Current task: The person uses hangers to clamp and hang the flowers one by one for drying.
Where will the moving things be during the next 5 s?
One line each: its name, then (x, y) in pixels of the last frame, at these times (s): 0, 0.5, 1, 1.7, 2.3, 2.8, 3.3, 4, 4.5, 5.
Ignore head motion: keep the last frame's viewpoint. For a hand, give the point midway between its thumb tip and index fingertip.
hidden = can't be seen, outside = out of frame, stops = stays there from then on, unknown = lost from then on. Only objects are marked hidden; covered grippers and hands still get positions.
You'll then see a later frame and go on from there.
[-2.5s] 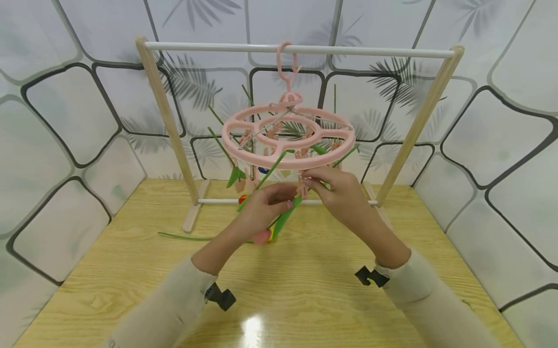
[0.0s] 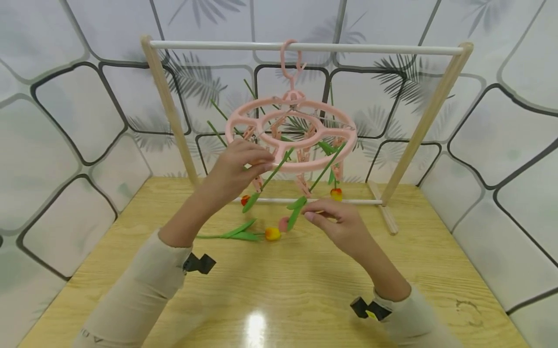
yellow-orange tulip: (228, 236) (228, 236) (228, 236) (228, 236) (228, 236) (224, 235) (224, 235) (234, 249) (263, 247) (303, 229)
left hand: (274, 166) (265, 166) (255, 163) (242, 164) (208, 201) (202, 227) (207, 238) (218, 251) (245, 251) (283, 229)
right hand: (303, 216) (272, 230) (308, 199) (325, 162) (322, 163) (317, 163) (307, 163) (309, 165) (349, 174) (307, 215)

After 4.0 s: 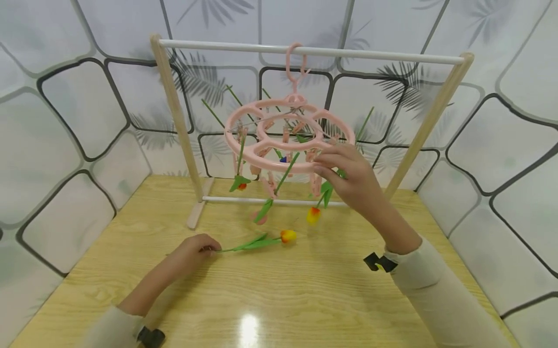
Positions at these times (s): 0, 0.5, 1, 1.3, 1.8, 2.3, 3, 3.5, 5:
yellow-orange tulip: (242, 247) (274, 245) (314, 229) (325, 221) (326, 222) (336, 206) (333, 203) (329, 203) (324, 220)
left hand: (218, 251) (246, 251) (285, 229) (295, 222) (292, 217) (309, 217) (325, 202) (329, 204) (329, 218)
right hand: (314, 167) (354, 177) (311, 216) (300, 223) (311, 221) (334, 201) (337, 193) (330, 195) (342, 182)

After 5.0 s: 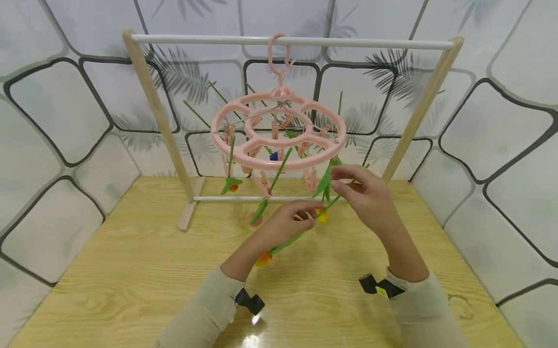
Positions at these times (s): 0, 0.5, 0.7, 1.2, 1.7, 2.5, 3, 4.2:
yellow-orange tulip: (315, 217) (315, 217) (313, 217) (308, 213) (308, 204) (309, 199) (309, 199) (312, 192)
left hand: (321, 213) (322, 215) (321, 212) (314, 211) (312, 198) (315, 188) stops
right hand: (332, 177) (310, 175) (310, 175) (304, 178) (307, 178) (306, 176) (304, 177) (324, 180)

